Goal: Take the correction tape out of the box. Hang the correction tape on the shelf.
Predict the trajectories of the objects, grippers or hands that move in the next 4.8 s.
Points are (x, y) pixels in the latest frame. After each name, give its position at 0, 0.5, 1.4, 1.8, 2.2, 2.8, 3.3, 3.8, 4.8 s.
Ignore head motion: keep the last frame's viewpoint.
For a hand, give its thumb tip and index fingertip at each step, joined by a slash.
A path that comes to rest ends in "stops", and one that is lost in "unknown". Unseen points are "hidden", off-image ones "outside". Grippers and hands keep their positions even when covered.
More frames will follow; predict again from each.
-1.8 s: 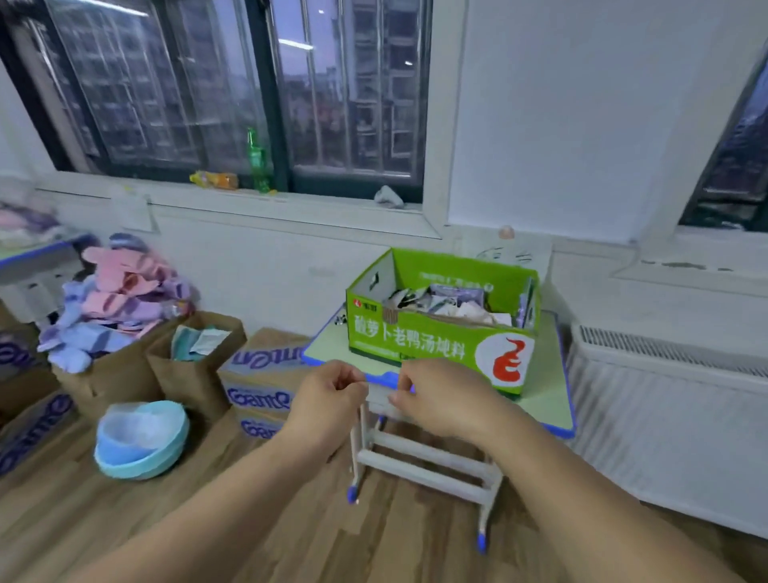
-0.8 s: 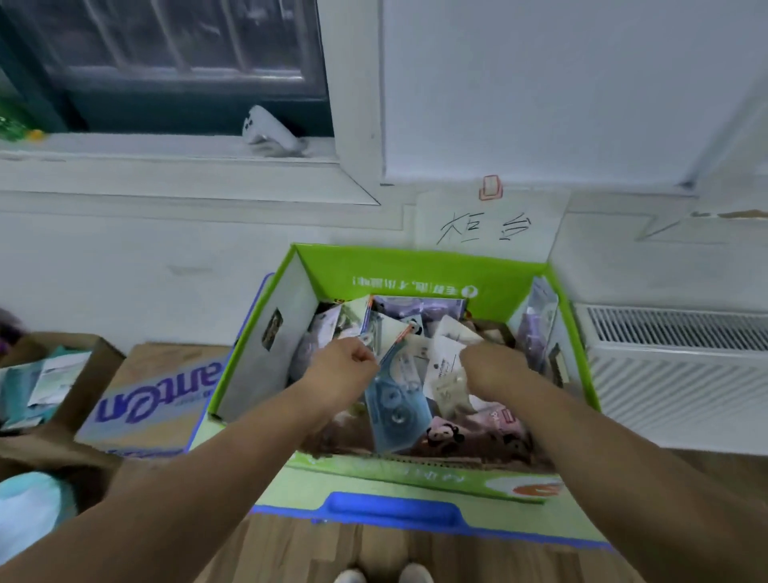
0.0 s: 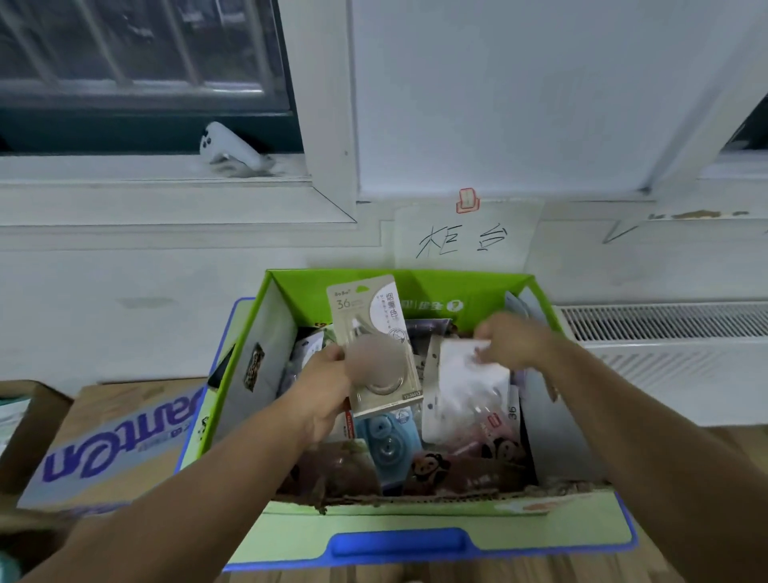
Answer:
olive-green correction tape pack: (374, 345) (420, 341) (530, 408) hidden hidden hidden hidden hidden hidden
white correction tape pack: (466, 389) (488, 341) (672, 504) hidden hidden hidden hidden hidden hidden
left hand: (378, 356)/(372, 351) (410, 342)/(420, 336) (512, 406)/(534, 420) unknown
right hand: (475, 355)/(482, 354) (466, 301)/(464, 301) (739, 556)/(727, 558) unknown

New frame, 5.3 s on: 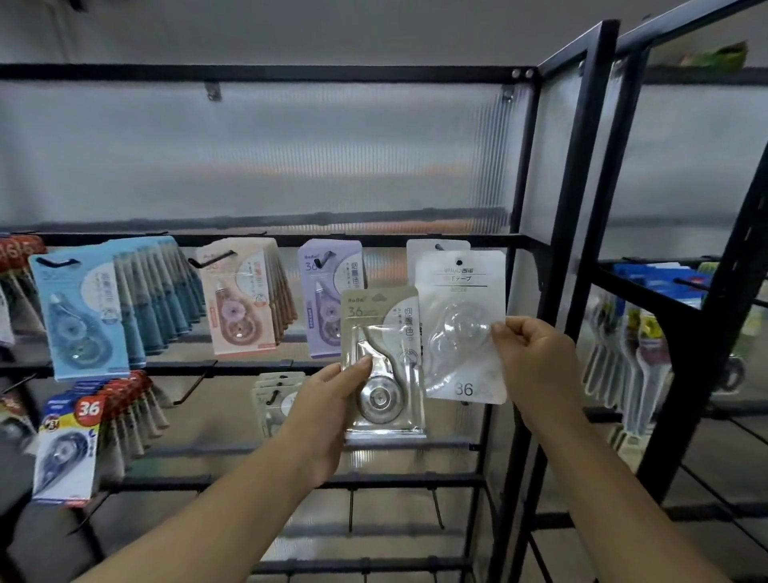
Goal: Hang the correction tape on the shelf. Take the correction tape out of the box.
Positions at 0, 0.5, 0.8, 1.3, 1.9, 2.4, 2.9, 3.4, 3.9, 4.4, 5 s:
olive-green correction tape pack: (383, 364) (368, 367) (366, 377) (301, 452) (264, 443) (266, 438) (277, 414) hidden hidden hidden hidden
white correction tape pack: (462, 326) (442, 297) (431, 292) stops
left hand: (376, 362)/(390, 367) (363, 365)/(376, 373) (363, 376)/(371, 381) (302, 450)/(307, 455) (206, 470)/(209, 469) (194, 483)/(200, 484) (126, 561)/(135, 561) outside unknown
right hand: (496, 318)/(492, 323) (471, 294)/(465, 309) (424, 322)/(414, 346) (328, 420)/(328, 436) (286, 416)/(291, 425) (286, 417)/(298, 419) (275, 420)/(294, 434) outside unknown

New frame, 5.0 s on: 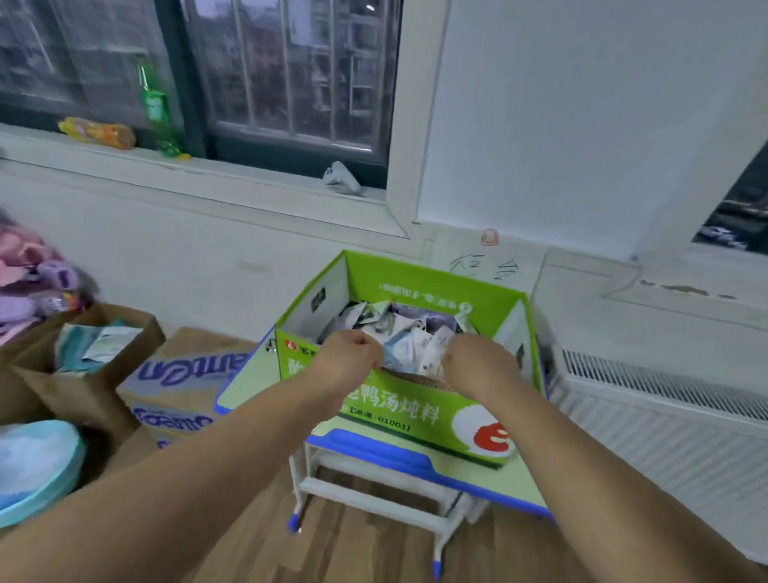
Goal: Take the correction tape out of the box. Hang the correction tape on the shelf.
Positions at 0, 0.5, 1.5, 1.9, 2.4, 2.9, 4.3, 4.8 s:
purple correction tape pack: hidden (468, 324) (399, 266) (470, 286) outside hidden hidden hidden
white correction tape pack: hidden (443, 374) (462, 278) (542, 310) hidden hidden hidden hidden
left hand: (378, 350)/(378, 358) (385, 308)/(387, 312) (395, 270)/(400, 272) (461, 293)/(467, 296) outside unknown
right hand: (455, 356)/(452, 356) (470, 337)/(476, 343) (483, 272)/(479, 286) (578, 317)/(567, 323) unknown

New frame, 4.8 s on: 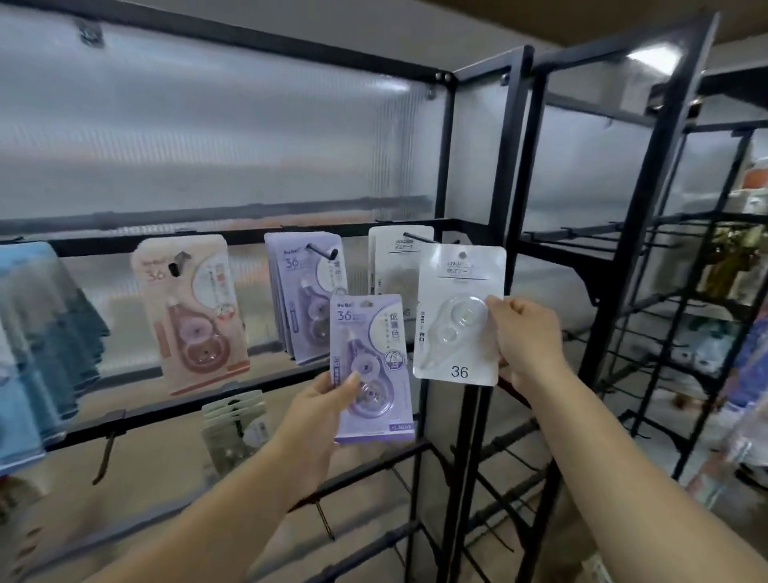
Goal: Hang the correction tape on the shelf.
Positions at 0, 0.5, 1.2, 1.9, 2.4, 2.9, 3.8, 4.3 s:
purple correction tape pack: (372, 368) (385, 342) (388, 343) (389, 348) (344, 324) (317, 293) hidden hidden
white correction tape pack: (460, 314) (458, 299) (464, 305) (422, 263) (422, 263) (422, 263) hidden hidden
left hand: (363, 377)/(376, 370) (381, 352)/(387, 345) (386, 354)/(386, 347) (385, 366)/(391, 359) (335, 354)/(348, 352) (291, 370)/(294, 367) unknown
right hand: (489, 298)/(491, 319) (479, 278)/(475, 298) (479, 282)/(476, 298) (404, 298)/(401, 331) (344, 277)/(347, 301) (320, 257)/(341, 280) unknown

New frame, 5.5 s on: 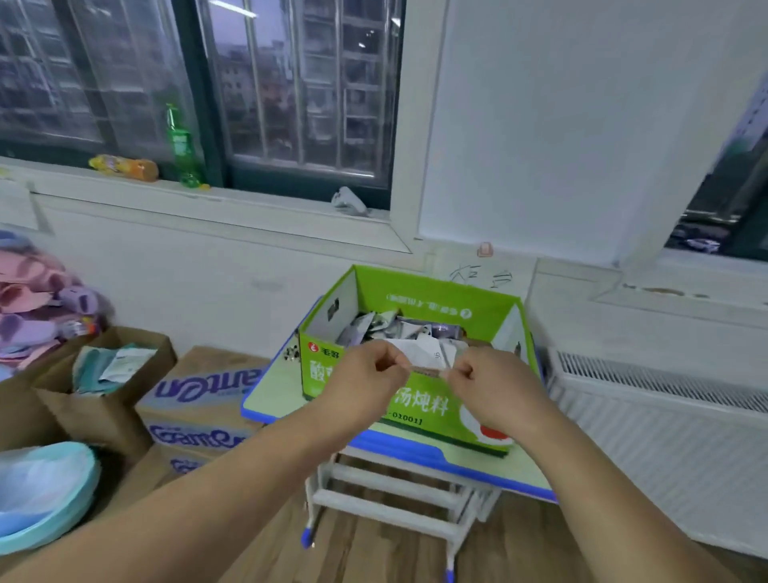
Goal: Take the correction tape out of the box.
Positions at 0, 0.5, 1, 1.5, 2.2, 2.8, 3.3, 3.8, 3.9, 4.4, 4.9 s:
white correction tape pack: (420, 352) (420, 352) (418, 338) (385, 295) (422, 281) (479, 318) (493, 372) (442, 322) (431, 323) (414, 336) (430, 348)
white correction tape pack: hidden hidden (431, 366) (430, 365) (481, 280) (566, 363) (594, 447) (526, 345) (524, 323) (512, 297) (509, 292)
left hand: (402, 367)/(407, 373) (380, 315)/(384, 316) (402, 325)/(396, 309) (386, 293)/(380, 295) (422, 276)/(413, 282) (472, 311)/(474, 312) (487, 368)/(487, 363) (423, 320)/(425, 309) (428, 307)/(420, 300) (434, 319)/(448, 291) (429, 345)/(407, 342)
right hand: (442, 364)/(468, 387) (430, 335)/(440, 341) (434, 335)/(441, 337) (437, 366)/(454, 372) (490, 284)/(494, 289) (576, 374)/(579, 393) (611, 462)/(609, 482) (542, 354)/(546, 373) (539, 330)/(537, 344) (524, 300)/(524, 310) (516, 295)/(516, 302)

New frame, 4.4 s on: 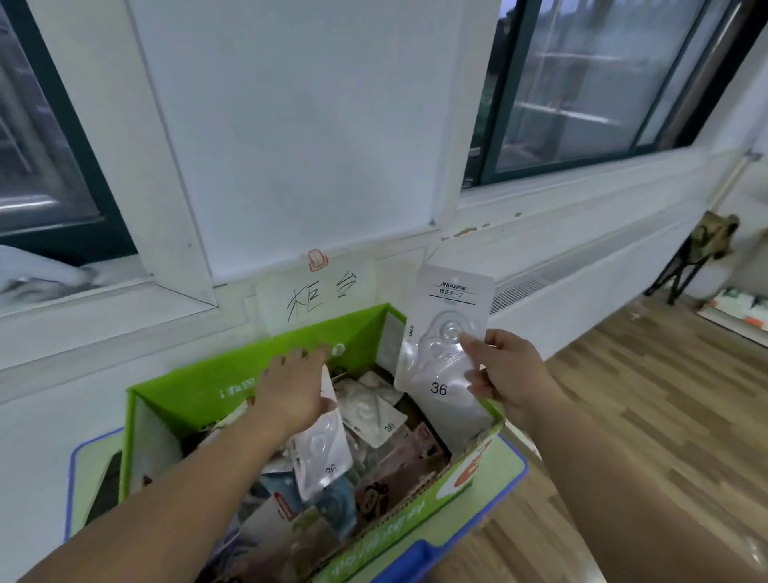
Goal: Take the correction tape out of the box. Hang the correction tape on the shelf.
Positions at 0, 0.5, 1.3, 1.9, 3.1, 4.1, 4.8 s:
white correction tape pack: (319, 440) (331, 422) (487, 338) hidden hidden hidden hidden
white correction tape pack: (444, 337) (425, 326) (575, 391) hidden hidden hidden hidden
left hand: (336, 401)/(326, 348) (335, 427)/(294, 436) (453, 309)/(451, 311) unknown
right hand: (459, 333)/(469, 348) (437, 327)/(439, 335) (595, 397)/(598, 415) unknown

